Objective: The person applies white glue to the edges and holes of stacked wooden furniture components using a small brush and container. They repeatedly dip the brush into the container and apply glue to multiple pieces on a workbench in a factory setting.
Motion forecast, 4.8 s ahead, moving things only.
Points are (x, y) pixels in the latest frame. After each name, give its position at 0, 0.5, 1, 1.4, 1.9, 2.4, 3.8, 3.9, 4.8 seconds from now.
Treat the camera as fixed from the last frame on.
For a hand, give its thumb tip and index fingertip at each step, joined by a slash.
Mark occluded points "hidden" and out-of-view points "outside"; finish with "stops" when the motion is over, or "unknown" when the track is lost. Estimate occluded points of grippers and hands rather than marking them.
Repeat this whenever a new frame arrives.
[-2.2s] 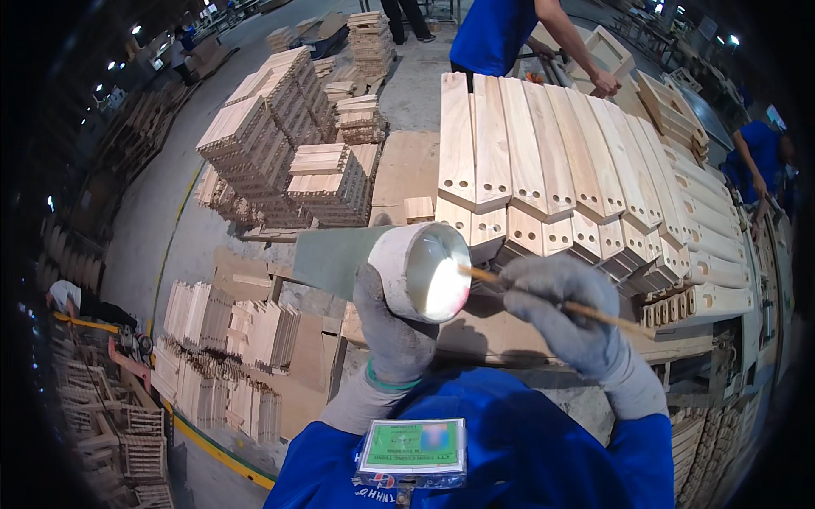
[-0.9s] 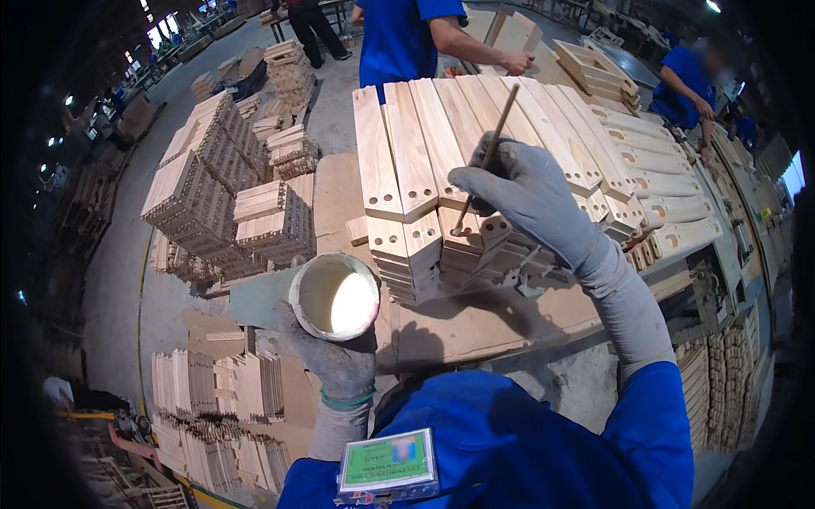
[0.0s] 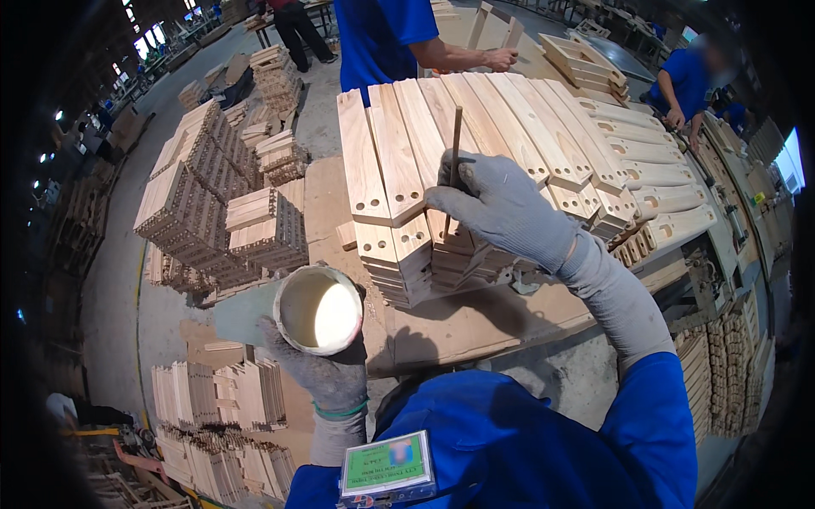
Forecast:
white glue cup: (318, 309) (355, 293) (385, 294) (356, 299) (335, 304) (339, 300) (447, 273) (445, 273) (400, 287)
thin wooden glue brush: (453, 173) (503, 182) (538, 348) (545, 151) (528, 149) (510, 161) (581, 320) (561, 340) (550, 150)
gray-green flat sheet: (242, 314) (274, 296) (303, 324) (285, 295) (268, 299) (270, 290) (354, 250) (351, 259) (319, 265)
left hand: (259, 323)/(289, 280) (293, 305)/(326, 263) (322, 319)/(344, 257) (368, 302)/(346, 264) (362, 301)/(324, 270) (381, 299)/(318, 267) (470, 287)/(394, 245) (447, 283)/(408, 239) (408, 289)/(364, 249)
right hand: (430, 205)/(452, 191) (476, 194)/(475, 202) (503, 371)/(492, 352) (523, 151)/(523, 165) (506, 152)/(513, 161) (498, 191)/(488, 179) (551, 338)/(562, 322) (552, 360)/(563, 348) (527, 165)/(528, 161)

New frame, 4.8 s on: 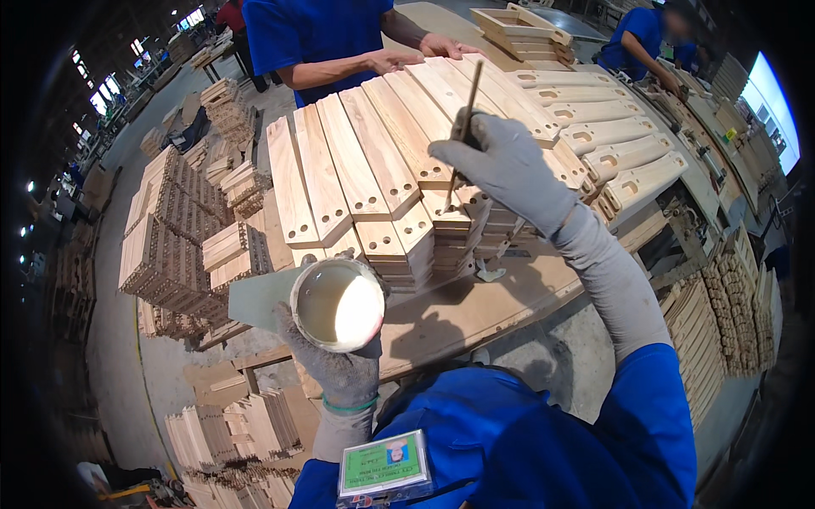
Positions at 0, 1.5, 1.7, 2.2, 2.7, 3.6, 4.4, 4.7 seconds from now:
white glue cup: (337, 304) (358, 284) (366, 282) (359, 294) (343, 301) (371, 280) (388, 276) (394, 273)
thin wooden glue brush: (463, 135) (505, 302) (512, 314) (508, 127) (501, 133) (528, 139) (529, 311) (540, 312)
gray-green flat sheet: (260, 298) (269, 296) (287, 311) (282, 283) (269, 291) (287, 266) (292, 266) (307, 275)
left hand: (337, 307)/(304, 273) (403, 295)/(300, 274) (381, 293)/(319, 261) (401, 298)/(335, 263) (307, 302)/(328, 265) (410, 302)/(323, 261) (396, 298)/(342, 250) (350, 285)/(352, 242)
right hand: (440, 157)/(444, 152) (466, 337)/(473, 307) (479, 329)/(484, 305) (487, 129)/(499, 140) (484, 144)/(493, 143) (509, 141)/(503, 149) (501, 330)/(509, 314) (523, 324)/(520, 311)

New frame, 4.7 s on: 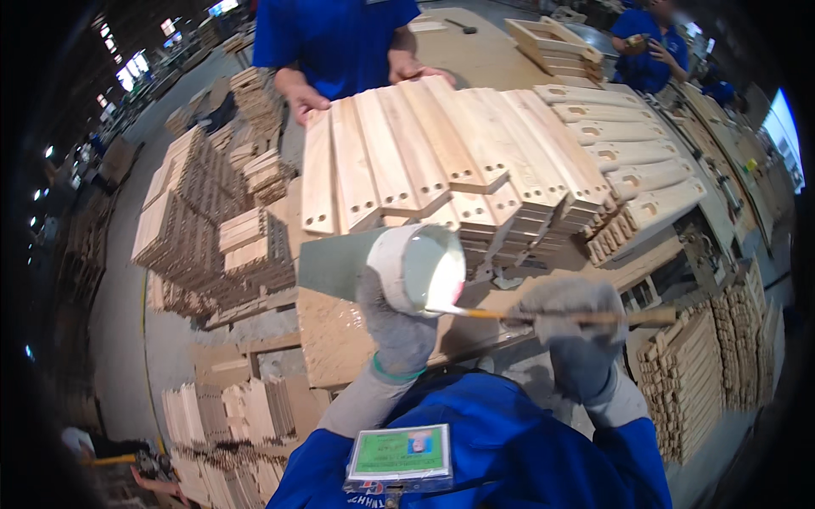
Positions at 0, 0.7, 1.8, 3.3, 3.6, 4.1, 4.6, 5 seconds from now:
white glue cup: (416, 270) (392, 286) (426, 267) (503, 272) (494, 270) (508, 263) (516, 247) (544, 242)
thin wooden glue brush: (558, 316) (559, 135) (561, 135) (568, 131) (577, 128) (580, 130) (574, 131) (629, 214)
gray-green flat sheet: (331, 263) (311, 267) (340, 247) (434, 279) (419, 275) (434, 265) (443, 248) (466, 222)
left hand: (374, 277)/(377, 236) (348, 284)/(361, 244) (390, 270)/(397, 228) (500, 272)/(481, 244) (454, 280)/(469, 245) (525, 263)/(482, 239) (520, 249)/(479, 221) (497, 230)/(508, 196)
right hand: (541, 325)/(538, 313) (538, 135)/(553, 144) (545, 136)/(553, 149) (556, 135)/(559, 144) (567, 130)/(570, 138) (567, 134)/(566, 141) (563, 134)/(562, 144) (619, 227)/(618, 211)

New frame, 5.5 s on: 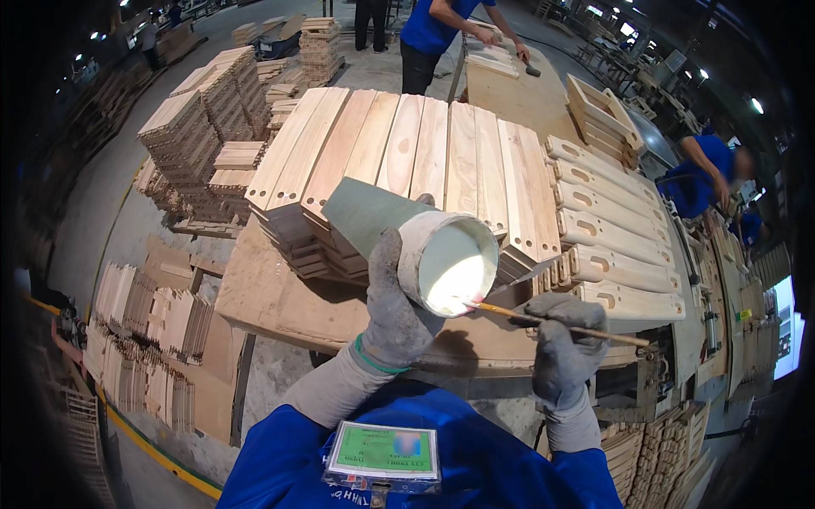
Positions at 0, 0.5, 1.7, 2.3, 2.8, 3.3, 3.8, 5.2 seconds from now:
white glue cup: (447, 263) (428, 273) (423, 272) (451, 267) (456, 277) (424, 271) (418, 271) (450, 300)
thin wooden glue brush: (558, 324) (591, 216) (566, 199) (561, 295) (562, 270) (592, 207) (603, 211) (578, 341)
gray-green flat sheet: (362, 213) (353, 235) (347, 233) (374, 217) (387, 236) (365, 222) (358, 217) (393, 236)
left hand: (386, 226)/(437, 203) (372, 249)/(419, 232) (385, 267)/(384, 232) (419, 272)/(433, 224) (399, 251)/(454, 237) (434, 283)/(411, 233) (453, 296)/(414, 234) (418, 272)/(448, 258)
right hand: (541, 330)/(557, 315) (592, 197)/(589, 205) (545, 196)/(550, 206) (537, 304)/(546, 282) (579, 265)/(578, 259) (578, 208)/(582, 213) (584, 217)/(588, 214) (547, 333)/(570, 325)

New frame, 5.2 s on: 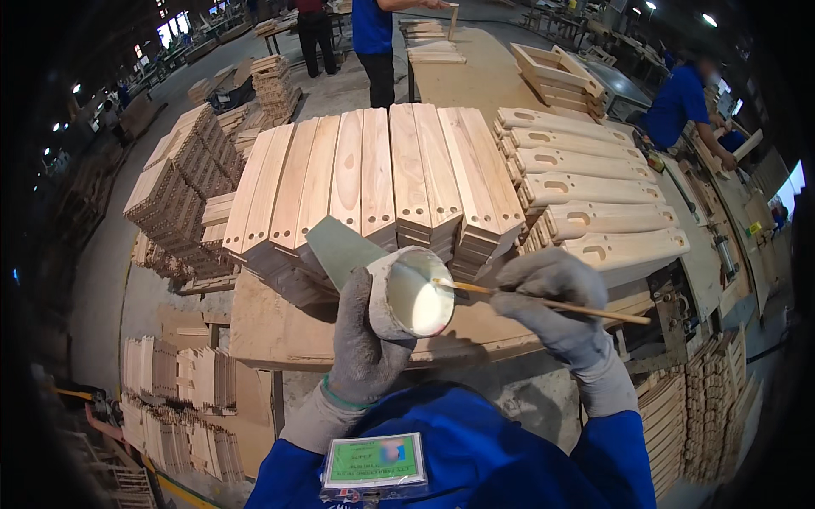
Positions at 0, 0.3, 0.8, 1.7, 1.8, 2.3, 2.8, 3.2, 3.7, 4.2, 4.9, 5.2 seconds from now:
white glue cup: (410, 294) (374, 318) (349, 377) (216, 348) (201, 337) (174, 299) (179, 287) (170, 290) (180, 293) (178, 292) (176, 290) (183, 293)
thin wooden glue brush: (541, 302) (528, 319) (424, 358) (270, 333) (252, 321) (212, 285) (214, 273) (204, 274) (209, 274) (203, 273) (202, 270) (211, 273)
gray-green flat sheet: (340, 249) (315, 277) (326, 309) (190, 308) (175, 298) (155, 265) (158, 251) (150, 256) (160, 260) stops
small whitish rag: hidden hidden (437, 300) (407, 314) (404, 323) (353, 312) (328, 301) (314, 303) (285, 261) (274, 254) (278, 254) (295, 249)
left hand: (370, 275)/(399, 255) (385, 337)/(339, 284) (308, 337)/(363, 326) (198, 333)/(225, 309) (181, 323)/(212, 300) (162, 288)/(187, 265) (159, 270)/(192, 253) (160, 282)/(183, 259) (159, 278)/(188, 260) (162, 284)/(180, 268) (187, 293)/(170, 271) (174, 283)/(186, 268)
right hand: (504, 302)/(528, 287) (509, 329)/(512, 322) (411, 356)/(410, 342) (419, 315)/(418, 311) (412, 318)/(411, 313) (346, 312)/(353, 289) (316, 307)/(322, 283) (301, 303)/(307, 297) (264, 262)/(268, 246) (251, 253)/(256, 240) (262, 256)/(258, 241) (270, 244)/(275, 237)

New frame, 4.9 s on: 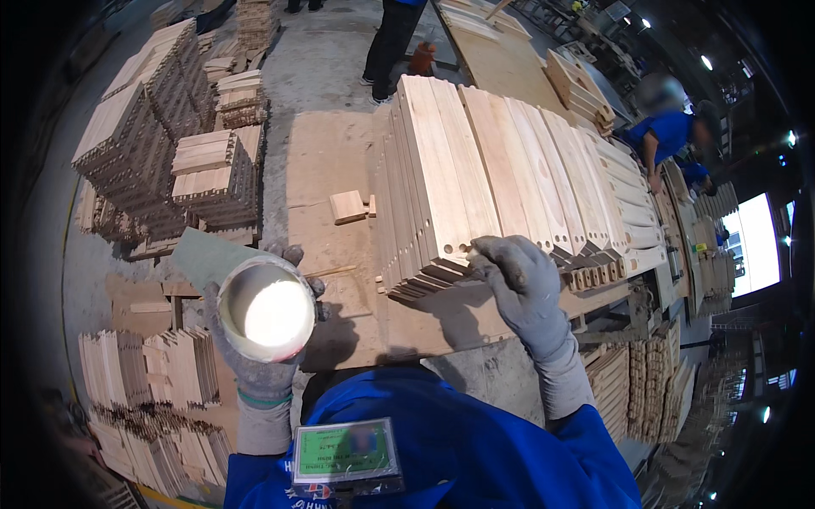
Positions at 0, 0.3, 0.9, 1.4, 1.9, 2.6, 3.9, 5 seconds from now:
white glue cup: (266, 309) (265, 308) (258, 305) (260, 300) (260, 297) (259, 293) (265, 289) (263, 287)
gray-green flat sheet: (204, 256) (205, 256) (199, 254) (204, 250) (208, 247) (210, 243) stops
small whitish rag: (475, 256) (503, 253) (538, 254) (533, 260) (549, 258) (569, 250) (596, 246) (624, 249)
left hand: (302, 314)/(236, 272) (252, 295)/(254, 259) (271, 299)/(241, 259) (298, 296)/(253, 255) (293, 292)/(251, 252) (243, 282)/(253, 244) (304, 287)/(258, 243) (300, 281)/(260, 238)
right hand: (490, 265)/(484, 245) (510, 254)/(509, 244) (543, 249)/(541, 235) (536, 259)/(536, 249) (552, 254)/(551, 247) (571, 247)/(570, 240) (599, 244)/(599, 239) (626, 246)/(623, 243)

